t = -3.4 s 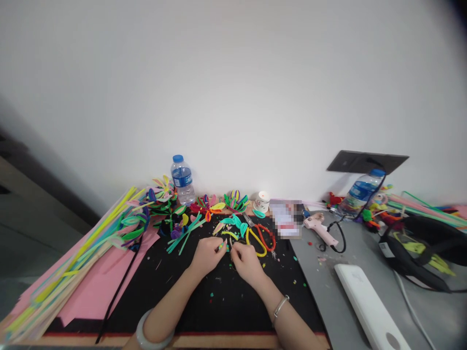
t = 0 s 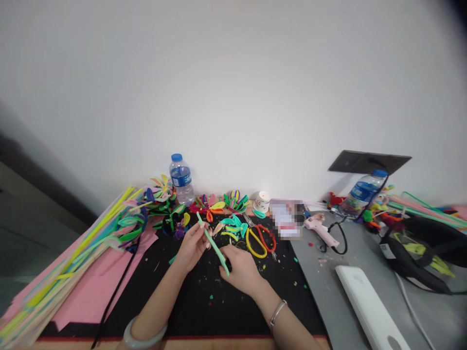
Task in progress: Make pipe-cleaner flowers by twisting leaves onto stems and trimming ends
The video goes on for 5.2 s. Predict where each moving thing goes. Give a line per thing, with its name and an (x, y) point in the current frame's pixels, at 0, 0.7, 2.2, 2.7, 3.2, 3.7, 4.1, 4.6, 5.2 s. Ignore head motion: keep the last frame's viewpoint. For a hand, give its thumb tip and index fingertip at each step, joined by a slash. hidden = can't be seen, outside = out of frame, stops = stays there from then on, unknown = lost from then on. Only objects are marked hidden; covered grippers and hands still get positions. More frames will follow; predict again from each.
light green pipe cleaner: (213, 244) (219, 244) (217, 232) (220, 231) (215, 231) (216, 231) (211, 232) (206, 228) (220, 240)
light green pipe cleaner: (214, 245) (219, 245) (218, 233) (221, 232) (216, 231) (215, 234) (220, 222) (222, 250) (222, 250)
left hand: (207, 225)/(208, 227) (210, 228)/(213, 230) (205, 224)/(203, 215) (204, 224)/(205, 222) (214, 227)/(214, 219) (216, 231)/(212, 218) (209, 226)/(206, 218) (199, 223)/(198, 223) (223, 238)/(226, 232)
right hand: (226, 267)/(219, 256) (231, 244)/(222, 241) (235, 239)/(232, 243) (241, 235)/(240, 241) (234, 242)/(233, 241) (230, 247)/(226, 248) (235, 240)/(232, 242) (228, 252)/(222, 245) (236, 241)/(236, 241)

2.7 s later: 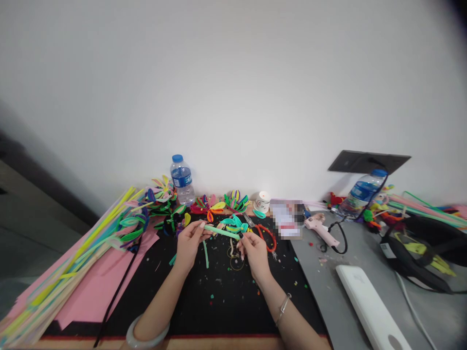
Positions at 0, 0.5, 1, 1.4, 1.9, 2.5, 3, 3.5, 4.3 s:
light green pipe cleaner: (221, 231) (216, 231) (216, 231) (212, 232) (206, 228) (220, 240) (228, 243) (230, 248) (229, 242)
light green pipe cleaner: (222, 232) (217, 231) (216, 234) (221, 222) (223, 249) stops
left hand: (205, 224)/(206, 222) (214, 227)/(214, 219) (216, 231)/(212, 218) (209, 226)/(206, 219) (200, 223)/(198, 223) (223, 238)/(227, 232) (225, 248)/(228, 258) (226, 250)/(228, 261) (227, 247)/(232, 236)
right hand: (241, 235)/(241, 241) (235, 242)/(234, 241) (230, 247)/(227, 248) (236, 239)/(233, 242) (228, 252)/(223, 245) (237, 241)/(236, 241) (234, 242)/(235, 239) (233, 242)/(234, 242) (241, 238)/(243, 241)

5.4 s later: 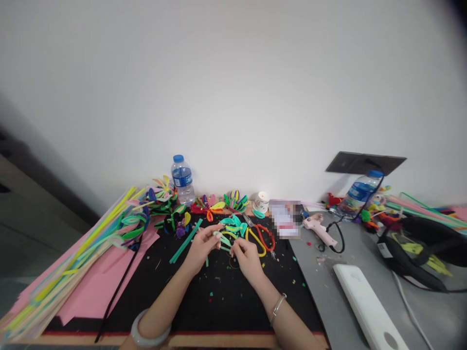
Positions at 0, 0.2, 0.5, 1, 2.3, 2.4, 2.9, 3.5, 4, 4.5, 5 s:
light green pipe cleaner: (223, 239) (222, 240) (209, 236) (200, 229) (200, 232) (200, 232) (201, 232) hidden hidden hidden hidden
light green pipe cleaner: (222, 249) (219, 248) (216, 247) (218, 229) (219, 235) stops
left hand: (222, 234)/(224, 228) (219, 231)/(222, 236) (204, 223)/(208, 229) (197, 221)/(202, 229) (197, 222)/(208, 217) (197, 222)/(209, 217) (199, 222)/(211, 218) (220, 232)/(227, 239) (219, 233)/(222, 243) (217, 231)/(223, 233) (221, 236)/(225, 239)
right hand: (234, 243)/(233, 256) (232, 244)/(229, 253) (231, 250)/(228, 249) (240, 238)/(237, 239) (241, 238)/(236, 244) (241, 238)/(237, 245) (240, 238)/(236, 244) (235, 241)/(231, 245) (237, 239)/(235, 240) (233, 242)/(233, 240) (238, 239)/(238, 240)

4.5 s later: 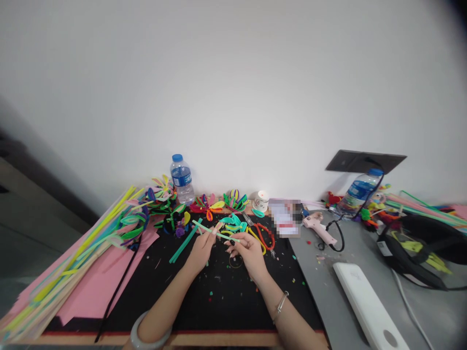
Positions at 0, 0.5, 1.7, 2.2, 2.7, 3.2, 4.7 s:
light green pipe cleaner: (215, 233) (217, 236) (231, 247) (234, 244) (235, 240) (235, 238) (231, 234)
left hand: (216, 230)/(222, 232) (220, 235)/(225, 238) (226, 251)/(226, 258) (229, 246)/(230, 250) (227, 244)/(226, 252) (227, 244)/(226, 252) (221, 238)/(225, 246)
right hand: (232, 241)/(232, 239) (237, 238)/(237, 239) (240, 234)/(241, 236) (245, 232)/(246, 233) (251, 229)/(245, 231) (245, 231)/(245, 230) (242, 233)/(243, 240)

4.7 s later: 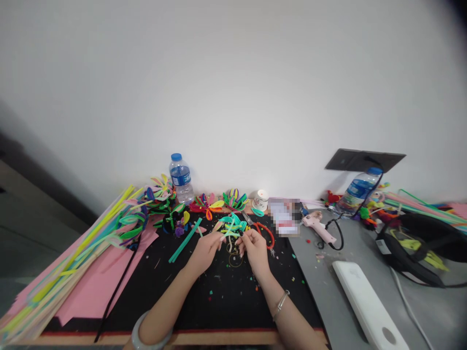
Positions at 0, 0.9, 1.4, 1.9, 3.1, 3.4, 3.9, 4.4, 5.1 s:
light green pipe cleaner: hidden hidden hidden (224, 248) (229, 262) (228, 262) (228, 256) (231, 253) (235, 247)
light green pipe cleaner: (231, 233) (230, 233) (228, 235) (230, 249) (230, 264) (229, 266) (231, 262) (234, 258) (238, 253)
left hand: (221, 237)/(225, 246) (221, 233)/(225, 242) (220, 232)/(223, 241) (224, 245)/(220, 257) (225, 258)/(219, 269) (225, 262)/(219, 273) (227, 256)/(222, 269) (229, 253)/(225, 263) (231, 248)/(228, 263)
right hand: (242, 232)/(242, 239) (241, 233)/(243, 243) (238, 239)/(238, 246) (228, 250)/(227, 248) (225, 259)/(229, 261) (223, 262)/(227, 264) (224, 255)/(232, 262) (228, 249)/(233, 258) (231, 244)/(237, 251)

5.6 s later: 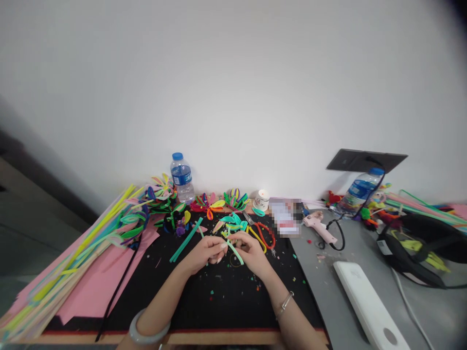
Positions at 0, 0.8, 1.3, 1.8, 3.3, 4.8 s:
light green pipe cleaner: (230, 245) (233, 246) (235, 244) (220, 233) (221, 239) (226, 243)
light green pipe cleaner: (233, 249) (234, 241) (236, 238) (221, 231) (223, 239) (228, 243)
left hand: (228, 245)/(224, 255) (231, 251)/(227, 262) (230, 249)/(226, 264) (223, 233)/(227, 236) (218, 232)/(224, 235) (229, 241)/(228, 242)
right hand: (232, 249)/(228, 239) (234, 247)/(239, 256) (235, 245)/(239, 253) (246, 231)/(237, 237) (239, 235)/(238, 248) (245, 232)/(246, 241)

